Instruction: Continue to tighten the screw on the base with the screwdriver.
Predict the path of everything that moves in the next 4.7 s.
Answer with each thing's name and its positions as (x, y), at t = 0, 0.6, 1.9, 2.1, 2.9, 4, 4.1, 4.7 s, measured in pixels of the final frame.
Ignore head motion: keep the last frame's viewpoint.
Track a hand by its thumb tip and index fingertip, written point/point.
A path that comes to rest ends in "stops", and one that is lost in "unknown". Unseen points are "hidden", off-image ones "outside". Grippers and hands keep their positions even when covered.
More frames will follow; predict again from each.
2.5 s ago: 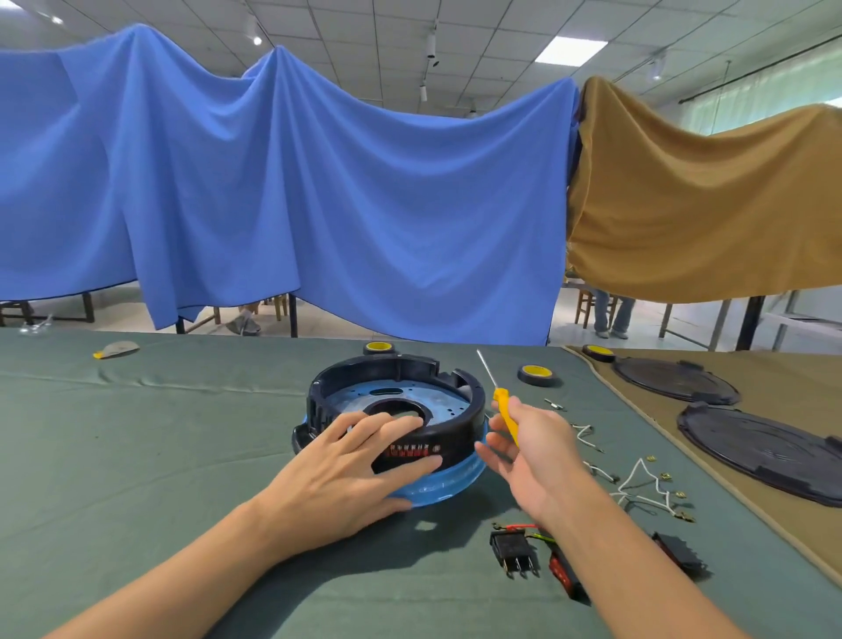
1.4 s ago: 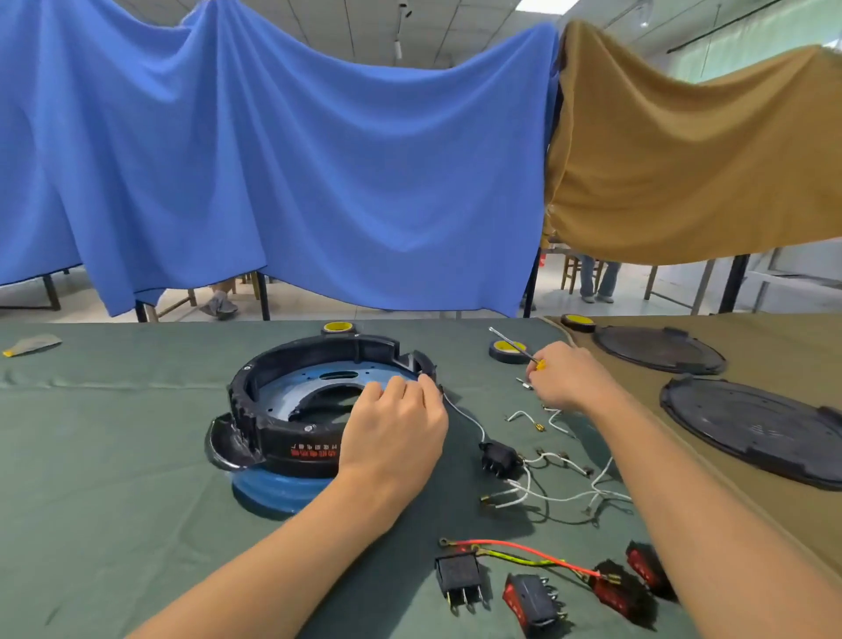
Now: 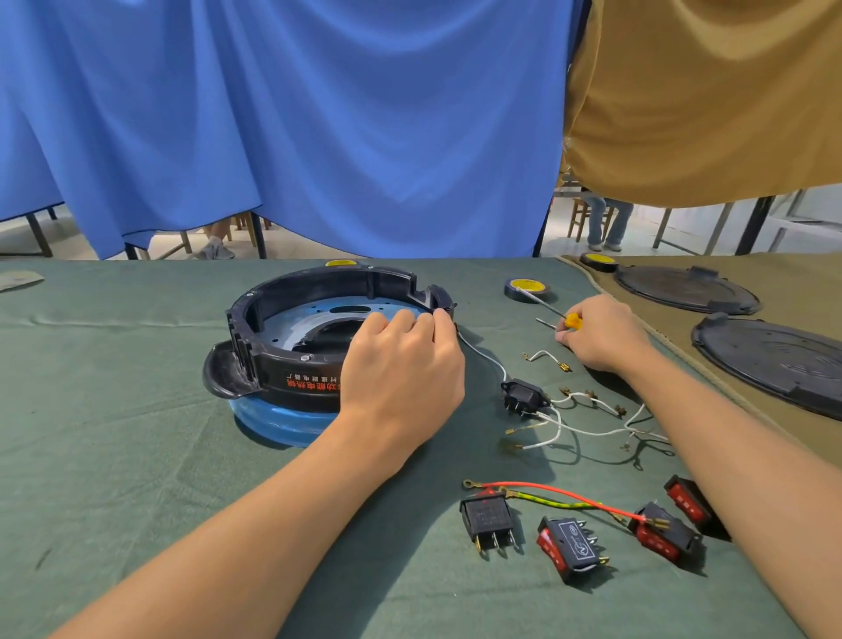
round black and blue cooker base: (329, 353) (331, 353) (330, 352) (330, 353) (331, 352) (320, 325) (317, 323) (319, 245)
yellow-handled screwdriver: (571, 320) (482, 287) (468, 293) (463, 296) (580, 284) (526, 279) (519, 287) (517, 158)
long metal screw: (546, 323) (546, 323) (546, 323) (546, 323) (546, 323) (468, 288) (460, 275) (436, 124)
left hand: (424, 345)/(419, 360) (429, 339)/(423, 355) (434, 339)/(424, 353) (437, 338)/(427, 352) (429, 366)/(425, 343) (459, 314)/(417, 266) (460, 312)/(414, 256) (404, 210)/(303, 133)
right hand: (554, 332)/(561, 339) (452, 311)/(456, 306) (455, 299)/(446, 306) (446, 304)/(449, 314) (566, 296)/(552, 305) (484, 298)/(478, 297) (471, 288)/(464, 287) (441, 150)/(433, 146)

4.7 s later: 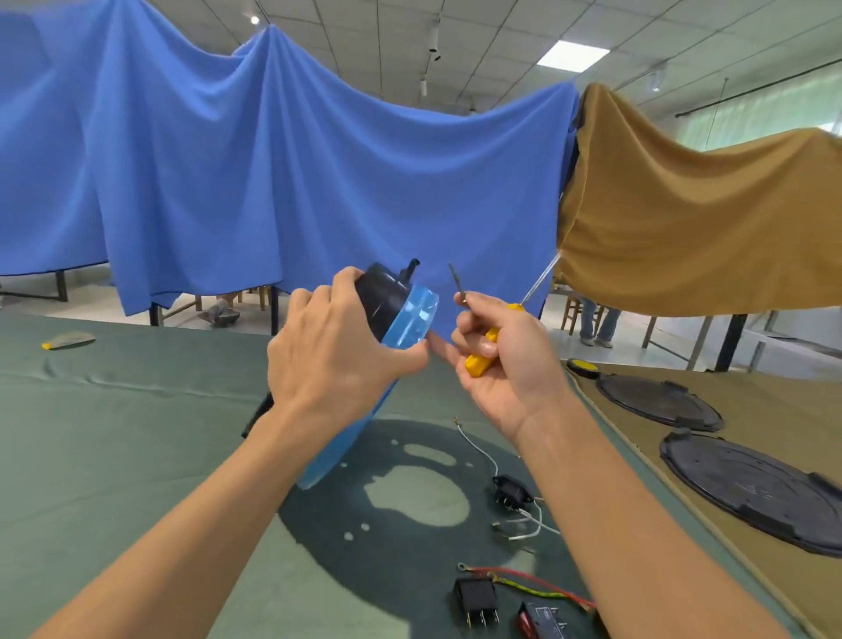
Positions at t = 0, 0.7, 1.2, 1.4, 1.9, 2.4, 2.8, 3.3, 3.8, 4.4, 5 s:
round black and blue cooker base: (366, 356) (372, 406) (351, 451) (364, 464) (365, 473) (360, 477) stops
yellow-handled screwdriver: (512, 312) (472, 284) (410, 331) (383, 343) (330, 360) (302, 362) (298, 369) (298, 379) (300, 378) (299, 384) (293, 388)
long metal screw: (458, 283) (391, 307) (348, 366) (334, 381) (310, 402) (285, 398) (281, 403) (280, 408) (280, 408) hidden hidden
left hand: (431, 339)/(364, 277) (294, 295)/(315, 335) (274, 367)/(277, 412) (272, 381)/(290, 420) (264, 392)/(308, 434) (260, 387)/(308, 436) stops
right hand: (460, 300)/(455, 298) (412, 297)/(413, 297) (365, 349)/(362, 350) (350, 370)/(345, 369) (317, 379)/(308, 386) (287, 374)/(282, 383) (278, 384)/(277, 390) (276, 403)/(279, 406) (268, 395)/(292, 405) (274, 404)/(282, 404) (268, 400)/(286, 406)

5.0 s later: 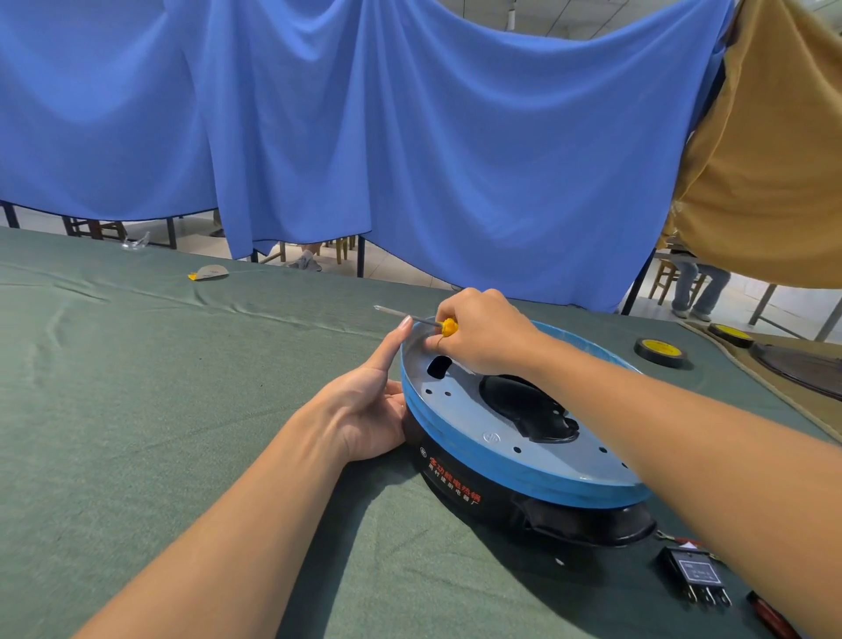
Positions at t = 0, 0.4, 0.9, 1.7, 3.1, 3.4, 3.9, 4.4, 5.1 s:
round black and blue cooker base: (524, 428) (528, 426) (533, 423) (531, 425) (546, 450) stops
yellow-handled screwdriver: (447, 327) (469, 308) (493, 282) (474, 285) (437, 305) stops
long metal screw: hidden (435, 349) (435, 349) (435, 349) (430, 380) stops
left hand: (423, 321)/(457, 380) (424, 320)/(452, 380) (430, 325)/(455, 378) (429, 328)/(452, 380) (453, 345)/(448, 340) (444, 340)/(461, 349) (446, 332)/(449, 346) (447, 339)/(453, 348) (452, 346)/(450, 346)
right hand: (420, 337)/(441, 345) (441, 319)/(469, 321) (494, 248)/(509, 235) (475, 248)/(479, 227) (407, 260)/(440, 264) (433, 266)/(435, 245) (416, 268)/(423, 257) (423, 268)/(422, 257) (425, 255)/(440, 258)

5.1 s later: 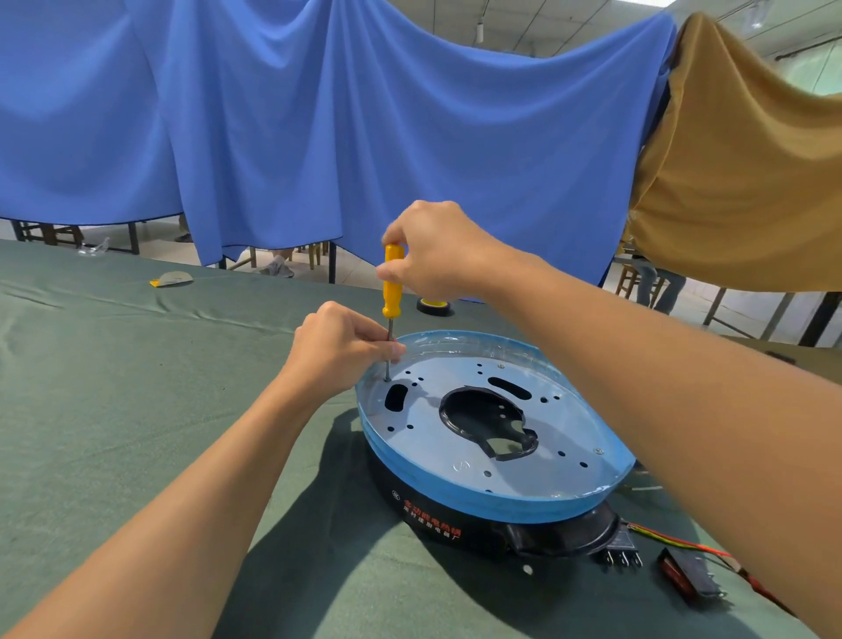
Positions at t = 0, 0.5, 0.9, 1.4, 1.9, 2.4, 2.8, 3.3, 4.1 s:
right hand: (378, 262)/(393, 265) (393, 261)/(385, 257) (381, 256)/(374, 257) (369, 266)/(394, 262) (363, 267)/(396, 267) (381, 271)/(386, 266) (377, 270)/(389, 272) (367, 265)/(413, 262) (367, 262)/(402, 262)

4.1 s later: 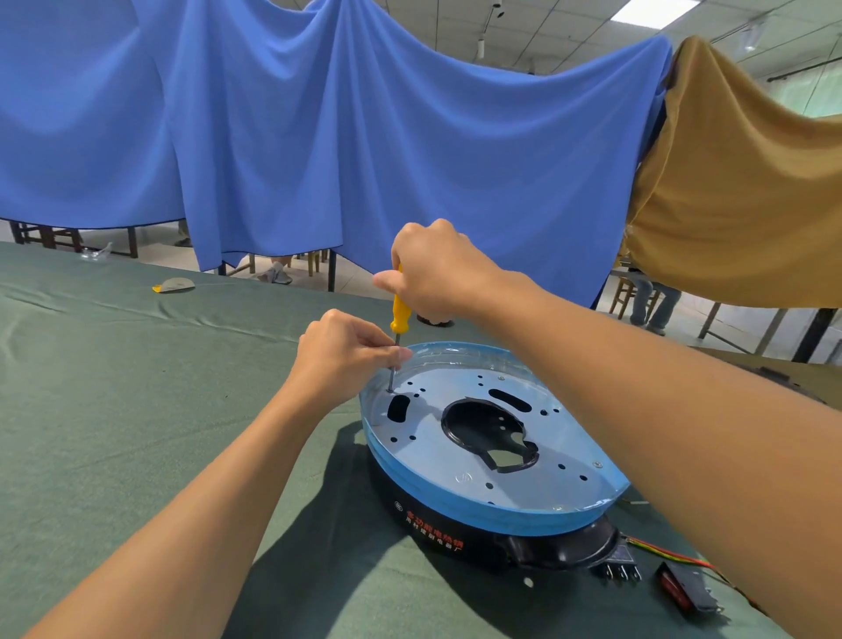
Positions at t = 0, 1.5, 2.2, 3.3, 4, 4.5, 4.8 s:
left hand: (413, 348)/(406, 353) (412, 360)/(413, 365) (412, 357)/(411, 371) (415, 363)/(405, 363) stops
right hand: (373, 274)/(407, 275) (409, 292)/(418, 313) (378, 315)/(404, 312) (397, 318)/(410, 312) (408, 295)/(422, 311) (393, 325)/(405, 323) (389, 316)/(404, 318)

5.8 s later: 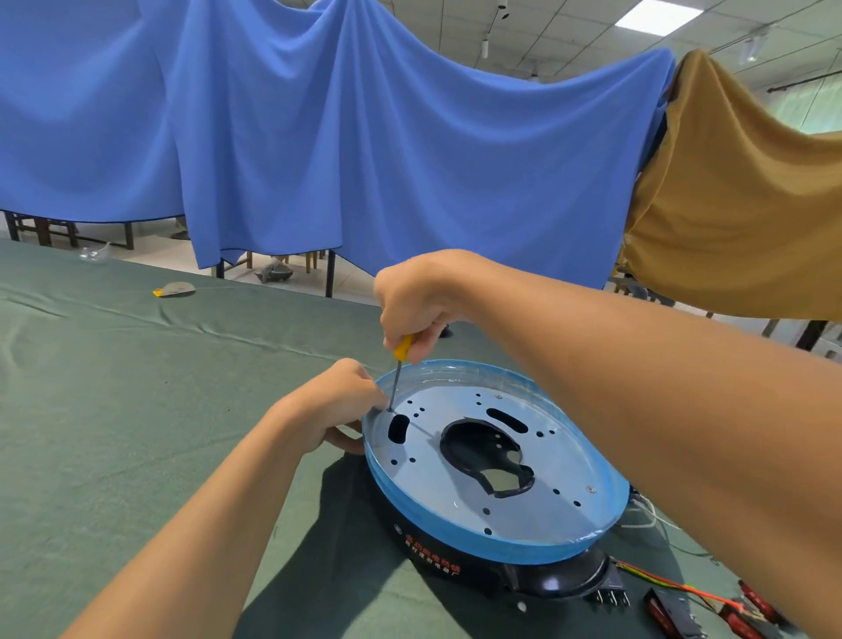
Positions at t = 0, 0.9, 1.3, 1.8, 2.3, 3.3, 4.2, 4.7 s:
round black and blue cooker base: (492, 474) (484, 464) (491, 399) (518, 335) (516, 391) (471, 410) (464, 419) (463, 417)
yellow-handled screwdriver: (401, 352) (556, 420) (606, 394) (629, 401) (647, 419) (592, 432) (583, 448) (552, 411)
left hand: (380, 405)/(383, 412) (403, 396)/(399, 404) (402, 317)/(436, 321) (440, 318)/(485, 246) (549, 405)/(545, 359) (492, 488)/(503, 397) (481, 438)/(456, 417) (488, 439)/(461, 421)
right hand: (392, 335)/(397, 344) (559, 407)/(547, 402) (610, 386)/(603, 378) (646, 397)/(634, 390) (659, 415)/(657, 416) (604, 427)/(602, 425) (580, 431)/(581, 433) (557, 403)/(557, 406)

